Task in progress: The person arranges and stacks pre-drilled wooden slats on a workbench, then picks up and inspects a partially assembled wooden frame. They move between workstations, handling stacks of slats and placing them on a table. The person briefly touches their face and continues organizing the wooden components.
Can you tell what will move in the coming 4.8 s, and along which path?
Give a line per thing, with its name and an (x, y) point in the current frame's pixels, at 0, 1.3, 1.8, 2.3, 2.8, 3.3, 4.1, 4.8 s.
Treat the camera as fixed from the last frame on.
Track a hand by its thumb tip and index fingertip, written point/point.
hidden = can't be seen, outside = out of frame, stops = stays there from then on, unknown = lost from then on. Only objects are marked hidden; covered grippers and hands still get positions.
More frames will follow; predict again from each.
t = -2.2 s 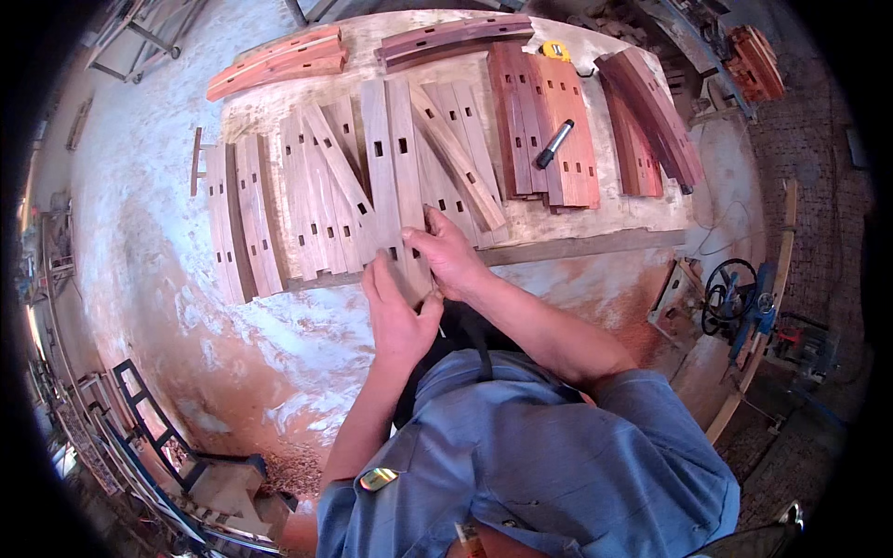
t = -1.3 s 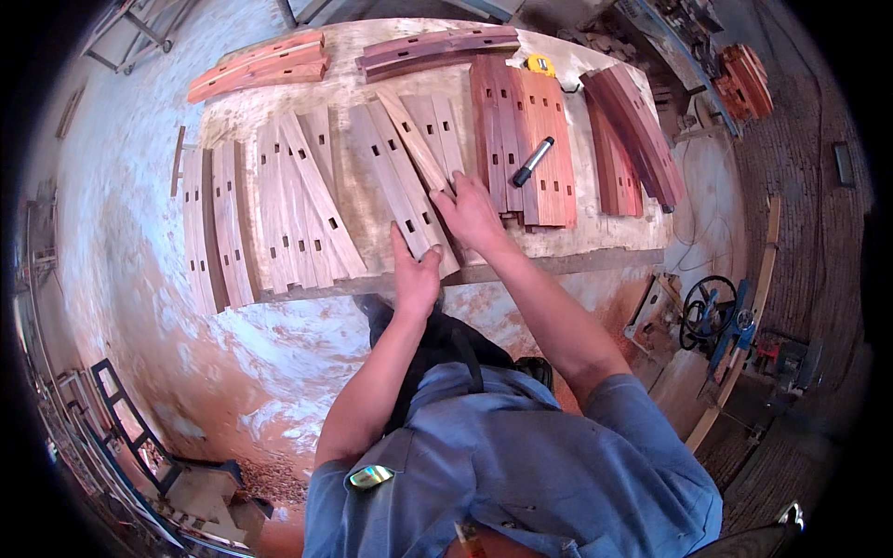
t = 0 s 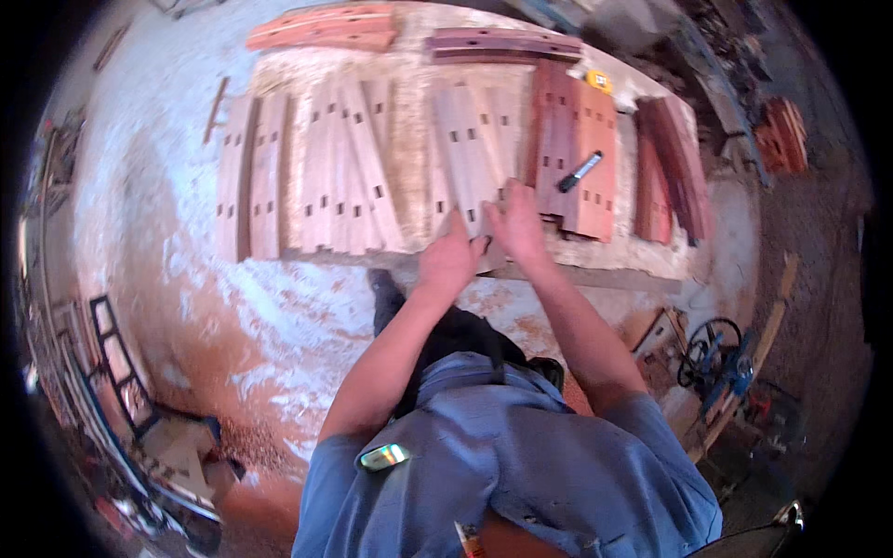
beige slotted slat: (261, 174) (261, 174) (261, 174) (265, 170) (266, 195) (257, 207) (340, 180) (322, 196)
gray slat with pale streak: (275, 174) (275, 174) (275, 174) (281, 172) (284, 195) (278, 207) (370, 197) (441, 194)
left hand: (487, 240)/(452, 212) (279, 253)/(282, 257) (293, 261)/(259, 249) (295, 241)/(263, 215) (266, 256)/(289, 237) (255, 278)/(288, 247) (357, 285)/(352, 259) (341, 294)/(328, 284)
right hand: (488, 208)/(511, 189) (465, 187)/(503, 153) (465, 190)/(503, 157) (459, 189)/(498, 157) (462, 188)/(500, 154) (462, 187)/(501, 154) (357, 214)/(351, 210) (422, 210)/(426, 198)

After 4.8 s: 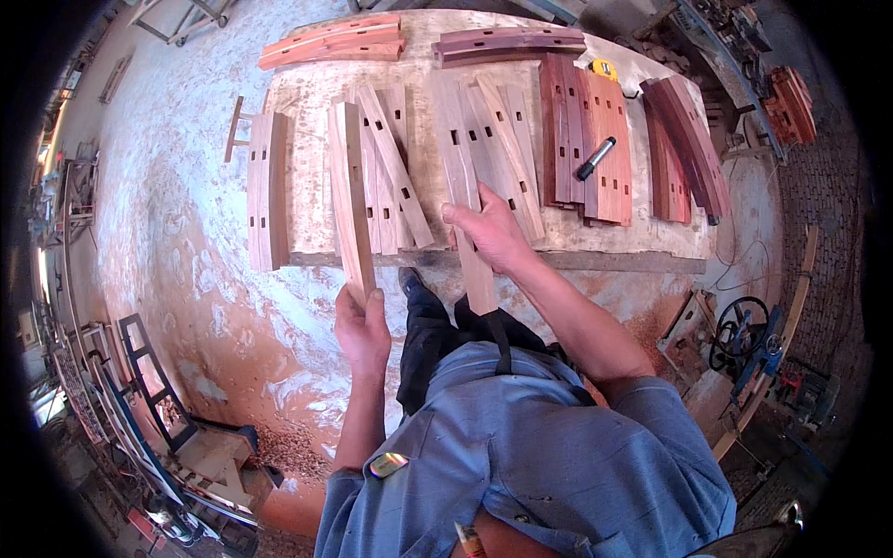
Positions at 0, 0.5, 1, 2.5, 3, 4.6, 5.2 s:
beige slotted slat: (350, 202) (350, 212) (387, 205) (499, 141) stops
gray slat with pale streak: (463, 191) (454, 197) (442, 201) (483, 166) stops
pair of pale pink slats: (261, 190) (261, 190) (261, 190) (261, 190) (262, 182) (357, 163) (370, 169)
left hand: (375, 294)/(362, 285) (372, 291)/(374, 286) (400, 280)/(409, 277) (296, 231)/(275, 225) (277, 226)/(263, 225) (394, 215)/(359, 192) (313, 212)/(276, 203)
right hand: (446, 207)/(450, 196) (440, 216)/(439, 208) (430, 213)/(428, 207) (506, 175)/(528, 142) stops

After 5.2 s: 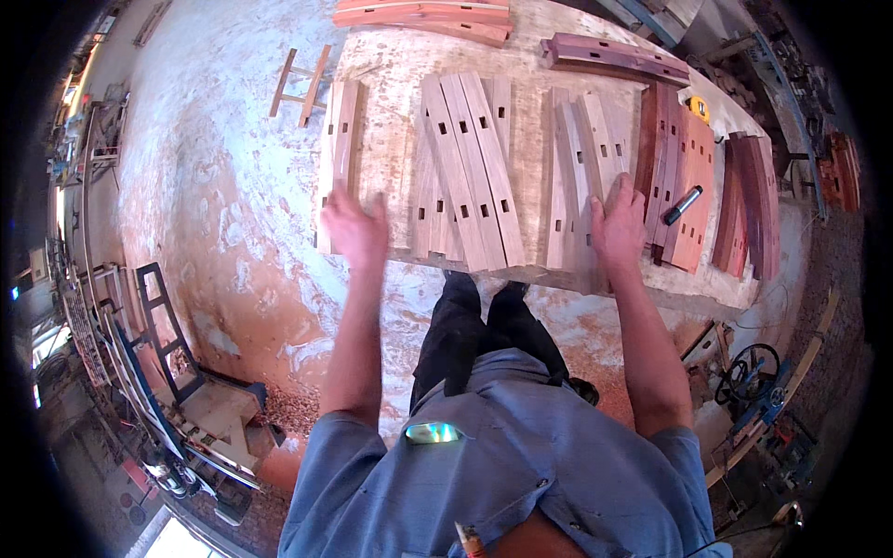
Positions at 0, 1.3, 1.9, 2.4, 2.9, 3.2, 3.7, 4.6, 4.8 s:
beige slotted slat: (607, 167) (607, 167) (607, 167) (607, 167) (607, 167) (607, 167) (607, 167) (607, 167) (603, 190)
dusky pink slotted slat: (345, 158) (422, 171) (435, 182) stops
pale yellow slotted slat: (329, 162) (400, 173) (395, 189) (372, 207) (384, 208) (385, 203) (378, 195) (466, 203) (485, 212)
left hand: (385, 200)/(342, 183) (433, 221)/(399, 218) (399, 228)/(395, 221) (365, 240)/(396, 222) (381, 240)/(399, 229) (405, 243)/(389, 235) (405, 252)/(371, 234) (469, 270)/(452, 239) (483, 271)/(471, 242)

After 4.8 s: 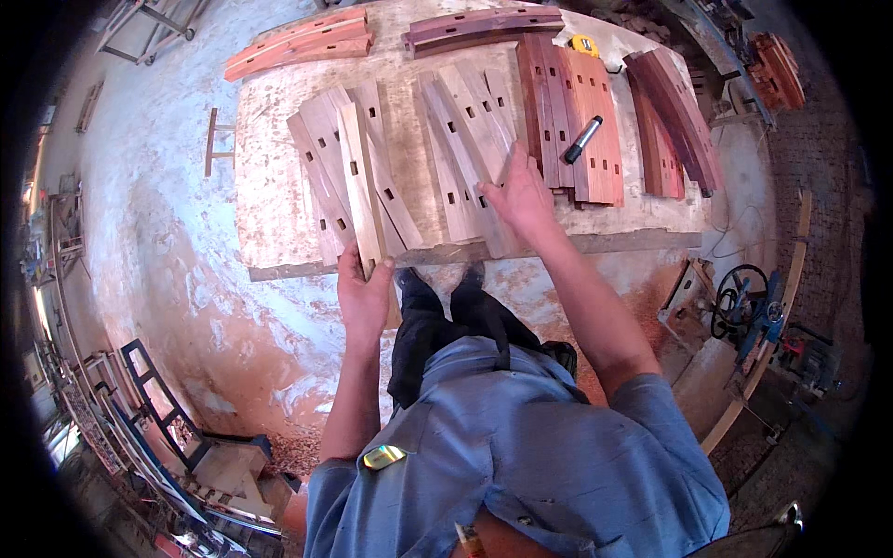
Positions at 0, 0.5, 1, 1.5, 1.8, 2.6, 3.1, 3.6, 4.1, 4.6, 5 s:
beige slotted slat: (486, 151) (521, 151) (566, 173) (572, 188) (570, 196) (573, 210) stops
pale yellow slotted slat: (364, 204) (411, 229) (460, 205) (474, 180) (484, 185) (499, 184) stops
left hand: (383, 260)/(368, 237) (376, 263)/(408, 237) (432, 237)/(428, 224) (462, 217)/(430, 202) (462, 228)/(434, 205) (491, 241)/(487, 206) (505, 254)/(496, 214) (491, 257)/(485, 220) (506, 248)/(503, 213) (517, 242)/(516, 212) (494, 246)/(492, 212)
right hand: (487, 187)/(523, 146) (519, 173)/(548, 145) (566, 200)/(573, 178) (571, 221)/(583, 195) (570, 228)/(573, 204) (579, 233)/(561, 217) stops

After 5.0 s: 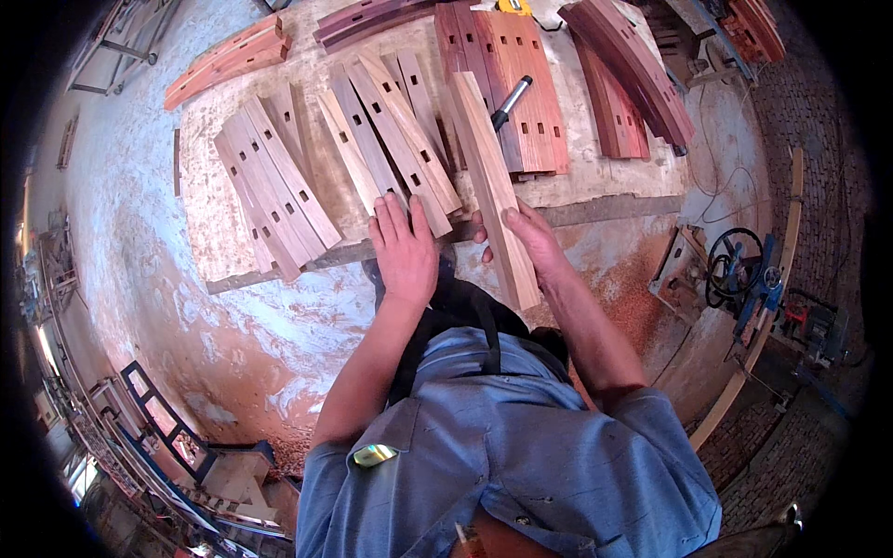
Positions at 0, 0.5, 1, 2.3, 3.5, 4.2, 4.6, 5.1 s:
pinkish-brown slotted slat: (396, 145) (397, 145) (397, 145) (397, 145) (392, 136) (392, 160) (398, 160) (281, 194)
beige slotted slat: (495, 188) (497, 191) (489, 191) (476, 196) (501, 192) (494, 188) (502, 184) (485, 185)
gray slat with pale streak: (371, 155) (373, 165) (370, 179) (342, 176) (369, 157) stops
left hand: (423, 234)/(413, 199) (422, 241)/(389, 200) (402, 272)/(384, 234) (362, 262)/(355, 236) (445, 235)/(432, 193) (404, 216)/(416, 208) (417, 233)/(424, 216) (323, 271)/(312, 253)
right hand: (505, 211)/(487, 198) (505, 213)/(487, 201) (500, 214)/(482, 202) (486, 216)/(470, 203) (508, 215)/(492, 202) (511, 204)/(478, 203) (518, 203)/(481, 204) (494, 211)/(480, 197)

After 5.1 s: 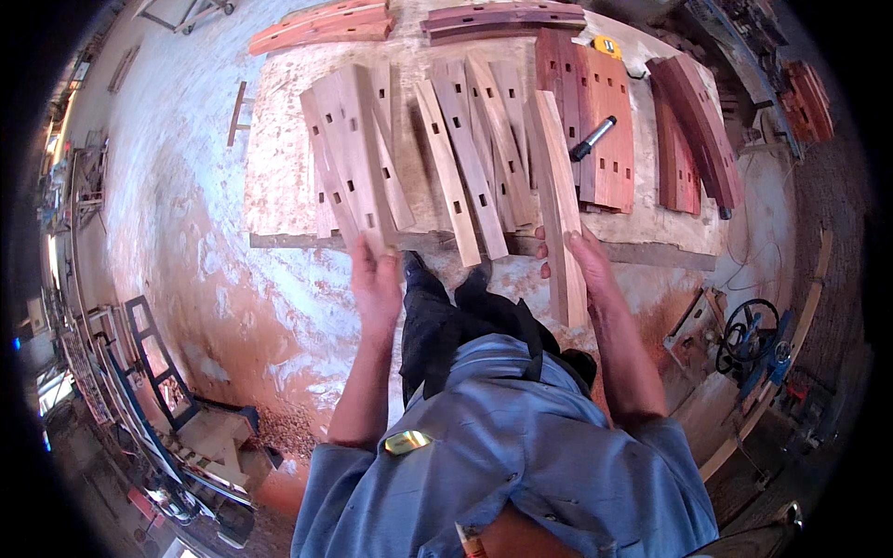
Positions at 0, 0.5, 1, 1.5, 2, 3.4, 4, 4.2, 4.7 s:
pinkish-brown slotted slat: (363, 165) (311, 176) (316, 184) stops
tan slotted slat: (546, 202) (537, 184) (529, 166) (552, 171) (526, 146) (429, 157) (433, 165) (443, 165) (440, 169)
light tan slotted slat: (504, 137) (504, 137) (504, 137) (504, 137) (504, 137) (496, 125) (488, 127) (506, 131) (505, 132)
beige slotted slat: (561, 205) (551, 197) (545, 166) (568, 172) (543, 144) (446, 157) (451, 159) (461, 161) (458, 160)
gray slat with pale streak: (470, 162) (470, 162) (470, 162) (477, 152) (483, 135) (485, 140) (485, 141) (500, 145) (492, 143)
pale yellow slotted slat: (446, 170) (446, 170) (446, 170) (448, 153) (460, 141) (466, 147) (469, 151) stops
left hand: (387, 250)/(378, 231) (342, 235)/(318, 224) (455, 218)/(423, 184) (482, 189)/(447, 154) (484, 168)/(457, 141) (455, 167)/(425, 153) (469, 173)/(440, 159) (471, 188)/(433, 169) (476, 224)/(445, 185)
right hand: (567, 231)/(552, 216) (554, 226)/(547, 208) (527, 212)/(569, 175) (544, 215)/(587, 186) (518, 180)/(559, 154) (494, 166)/(515, 140) (493, 155)/(511, 140) (500, 157)/(516, 138) (601, 152)/(594, 136)

